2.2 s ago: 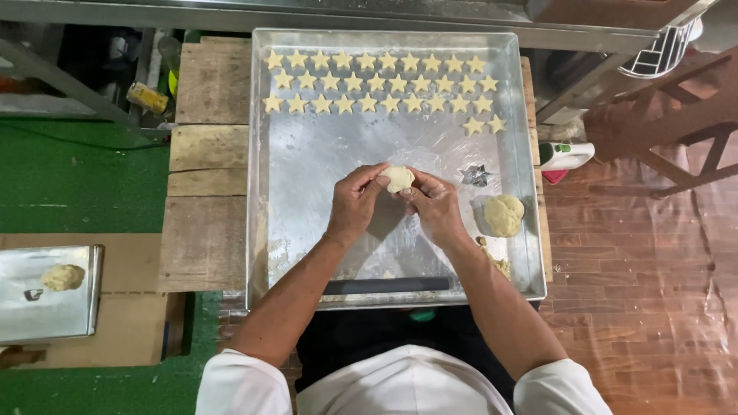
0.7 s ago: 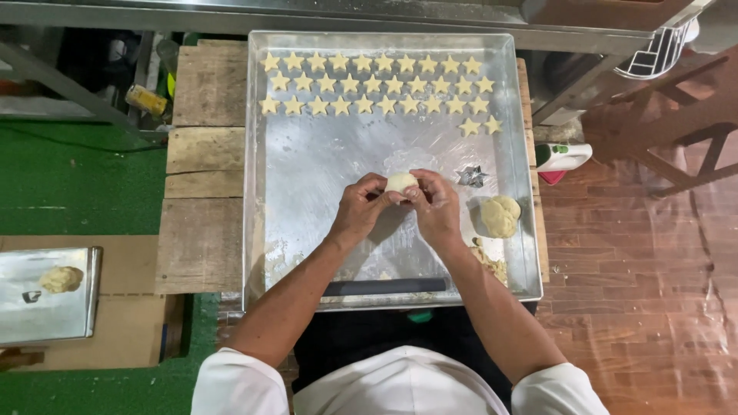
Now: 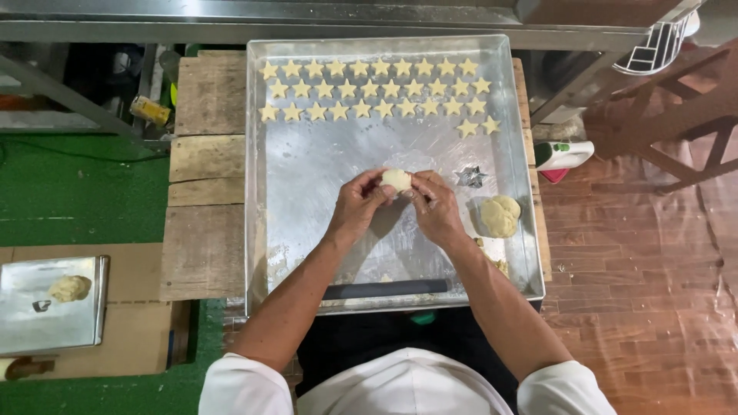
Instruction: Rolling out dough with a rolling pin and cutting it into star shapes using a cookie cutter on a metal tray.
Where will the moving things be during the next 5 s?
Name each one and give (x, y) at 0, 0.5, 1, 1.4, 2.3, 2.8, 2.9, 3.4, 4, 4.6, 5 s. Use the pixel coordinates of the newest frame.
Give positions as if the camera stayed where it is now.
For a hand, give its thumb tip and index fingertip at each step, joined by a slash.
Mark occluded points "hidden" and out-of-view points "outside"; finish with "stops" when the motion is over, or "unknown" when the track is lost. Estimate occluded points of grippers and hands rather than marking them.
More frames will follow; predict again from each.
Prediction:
small piece of pale dough: (395, 180) (399, 189) (398, 181) (394, 183) (393, 182) (389, 196) (390, 195) (393, 185) (388, 197) (389, 213) (396, 222)
left hand: (394, 187)/(391, 177) (399, 194)/(398, 180) (391, 186)/(388, 169) (395, 192)/(387, 173) (380, 177)/(381, 167) (388, 184)/(392, 185) (390, 188)/(382, 174) (388, 188)/(386, 176) (387, 192)/(381, 173) (398, 217)/(398, 204) (365, 280)/(368, 265)
right hand: (406, 190)/(403, 177) (399, 196)/(403, 180) (409, 179)/(408, 170) (393, 198)/(403, 167) (401, 191)/(405, 178) (395, 200)/(407, 162) (396, 198)/(392, 175) (394, 197)/(402, 167) (389, 205)/(390, 189) (404, 219)/(405, 211) (413, 281)/(412, 258)

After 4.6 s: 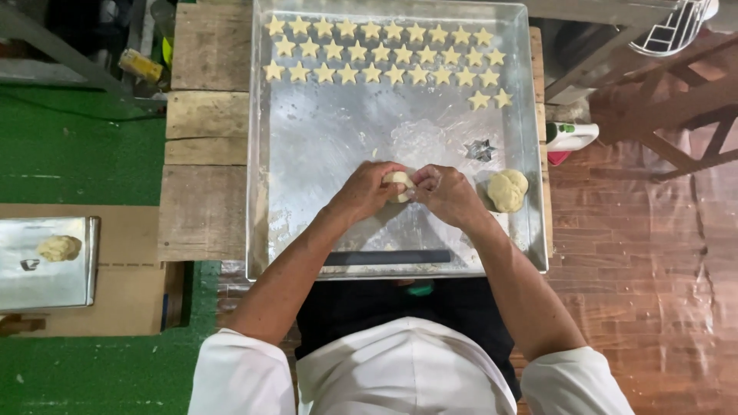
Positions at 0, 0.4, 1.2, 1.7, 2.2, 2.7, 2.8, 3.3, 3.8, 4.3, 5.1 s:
dark gray rolling pin: (384, 257) (385, 256) (400, 190) (400, 185) (398, 176) (400, 187) (399, 189) (399, 199) (395, 200) (397, 203) (398, 220)
left hand: (407, 189)/(407, 175) (370, 249)/(373, 235) (378, 197)/(364, 197) (379, 183)/(360, 189) (376, 159)/(383, 137) (387, 192)/(380, 165) (387, 197)/(380, 169) (389, 208)/(382, 185) (397, 207)/(400, 182) (395, 204)/(398, 183) (394, 229)/(399, 199)
right hand: (413, 191)/(414, 182) (419, 253)/(418, 231) (429, 188)/(426, 167) (428, 174)/(419, 144) (426, 165)/(420, 136) (424, 179)/(424, 148) (421, 182)/(424, 153) (418, 197)/(422, 167) (421, 206)/(423, 188) (422, 214)/(418, 179) (420, 252)/(424, 207)

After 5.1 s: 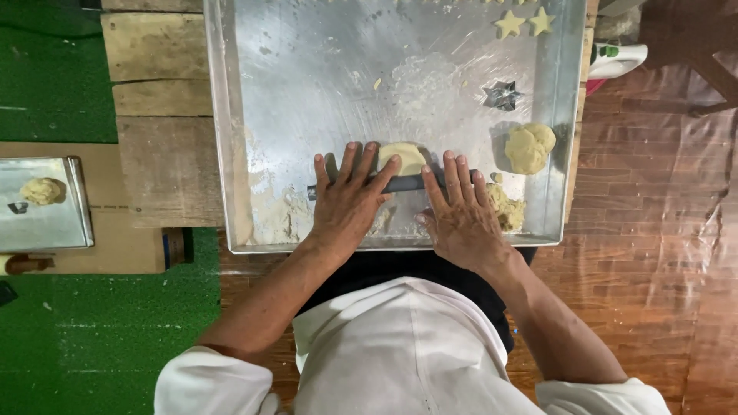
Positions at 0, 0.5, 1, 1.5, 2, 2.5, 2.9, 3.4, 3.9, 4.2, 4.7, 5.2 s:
small piece of pale dough: (401, 165) (401, 165) (401, 165) (401, 165) (401, 165) (403, 164) (380, 149) stops
dark gray rolling pin: (394, 184) (395, 158) (388, 137) (399, 173) (406, 179) (620, 111) (475, 117) (395, 163) (384, 160) (382, 150) (381, 131) (384, 147)
left hand: (390, 195)/(397, 159) (379, 138)/(379, 103) (362, 89)/(360, 50) (382, 161)/(375, 121) (350, 137)/(347, 108) (404, 154)/(399, 149) (370, 150)/(363, 144) (358, 158)/(335, 151) (341, 132)/(341, 110) (339, 119)/(341, 87) (339, 77)/(333, 42) (345, 121)/(340, 80)
right hand: (418, 220)/(426, 168) (418, 146)/(419, 110) (416, 102)/(413, 53) (421, 170)/(432, 133) (456, 195)/(445, 172) (586, 181)/(573, 181) (489, 155)/(496, 133) (420, 175)/(412, 155) (405, 140)/(405, 100) (410, 124)/(404, 79) (416, 82)/(413, 31) (415, 119)/(414, 73)

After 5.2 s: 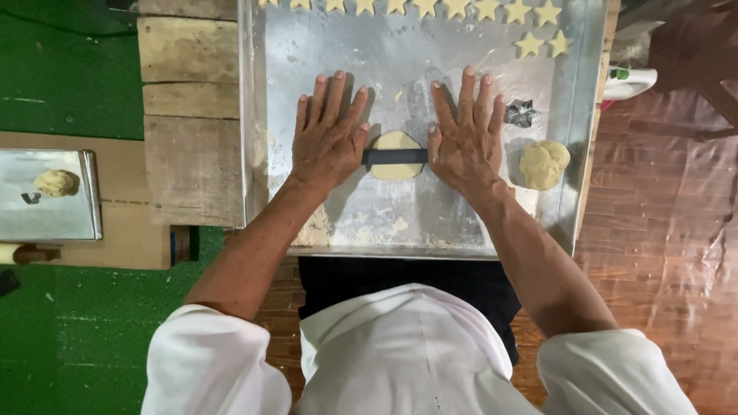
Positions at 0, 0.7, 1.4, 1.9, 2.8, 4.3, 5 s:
dark gray rolling pin: (402, 156) (404, 173) (402, 156) (403, 136) (404, 154) (408, 175) (409, 142)
left hand: (365, 128)/(364, 89) (370, 155)/(369, 122) (363, 118)/(363, 81) (364, 73)/(359, 35) (367, 105)/(361, 67) (373, 155)/(371, 117) (374, 88)/(358, 45)
right hand: (435, 129)/(437, 85) (435, 157)/(438, 120) (437, 123)/(439, 79) (444, 80)/(446, 36) (443, 120)/(449, 74) (440, 157)/(442, 116) (440, 87)/(449, 48)

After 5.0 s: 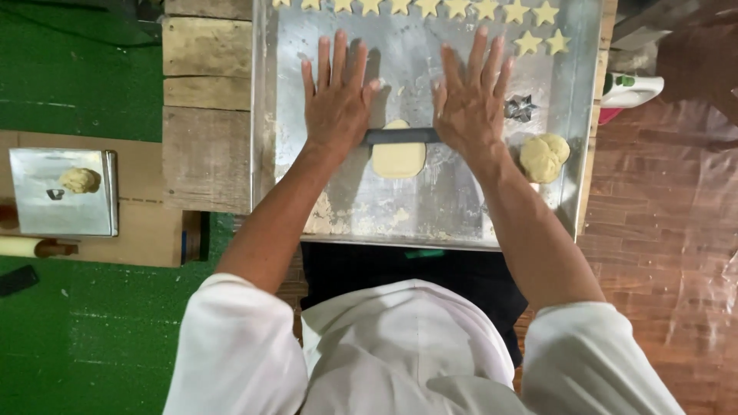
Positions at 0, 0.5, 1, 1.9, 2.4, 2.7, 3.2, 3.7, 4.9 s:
small piece of pale dough: (398, 150) (398, 150) (398, 150) (398, 162) (422, 120) (396, 139) stops
dark gray rolling pin: (409, 135) (412, 172) (454, 137) (433, 126) (434, 102) (472, 102) (416, 157) (409, 133) (408, 154)
left hand: (375, 82)/(361, 42) (382, 162)/(366, 126) (366, 125)/(369, 109) (406, 135)/(408, 136) (405, 115)/(413, 112) (357, 144)/(366, 136) (367, 166)/(361, 153) (364, 112)/(360, 83) (369, 156)/(362, 122)
right hand: (439, 82)/(447, 45) (432, 163)/(440, 130) (485, 165)/(484, 146) (415, 162)/(418, 157) (444, 130)/(444, 121) (467, 135)/(477, 111) (418, 166)/(420, 144) (426, 105)/(426, 68) (425, 151)/(431, 120)

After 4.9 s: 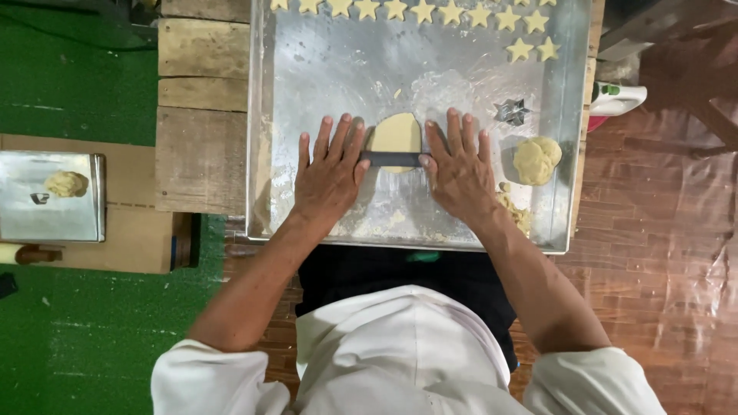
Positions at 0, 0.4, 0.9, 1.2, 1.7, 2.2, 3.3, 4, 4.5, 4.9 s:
dark gray rolling pin: (406, 159) (408, 146) (410, 127) (406, 154) (415, 197) (433, 216) stops
metal star cookie cutter: (511, 112) (511, 112) (511, 112) (511, 112) (511, 112) (514, 113) (408, 128) (401, 125) stops
left hand: (368, 160)/(360, 127) (370, 122)/(365, 89) (368, 78)/(366, 49) (366, 147)/(359, 117) (363, 200)/(364, 165) (381, 198)/(388, 174) (375, 139)/(383, 118) (383, 133)/(391, 122) (388, 120)/(382, 109) (383, 193)/(385, 181)
right hand: (423, 156)/(429, 126) (430, 130)/(432, 98) (433, 93)/(445, 57) (417, 150)/(427, 122) (421, 217)/(429, 184) (513, 128)/(524, 101) (412, 139)/(423, 114) (400, 136)/(416, 111) (414, 132)/(421, 130) (424, 208)/(433, 184)

